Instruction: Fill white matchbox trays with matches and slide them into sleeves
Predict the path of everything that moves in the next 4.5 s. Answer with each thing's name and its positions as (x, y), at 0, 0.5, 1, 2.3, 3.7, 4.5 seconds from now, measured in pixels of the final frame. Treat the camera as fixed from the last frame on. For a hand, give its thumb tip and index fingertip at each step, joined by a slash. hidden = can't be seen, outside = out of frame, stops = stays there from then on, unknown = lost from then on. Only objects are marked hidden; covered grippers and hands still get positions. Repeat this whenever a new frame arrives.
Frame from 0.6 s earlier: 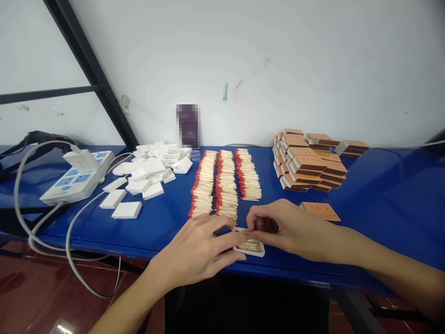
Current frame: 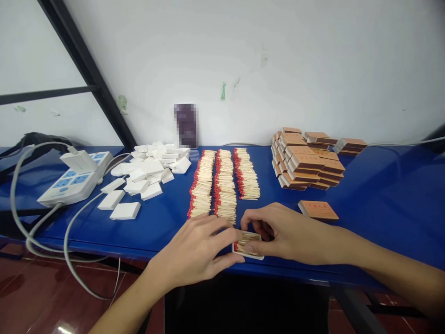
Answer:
small bunch of red-tipped matches: hidden hidden hidden (250, 198) (250, 204) (252, 209)
right hand: (245, 249)/(252, 244) (246, 238)/(251, 243) (248, 228)/(251, 234) (253, 200)/(248, 201) (256, 207)/(254, 211) (259, 212)/(259, 217)

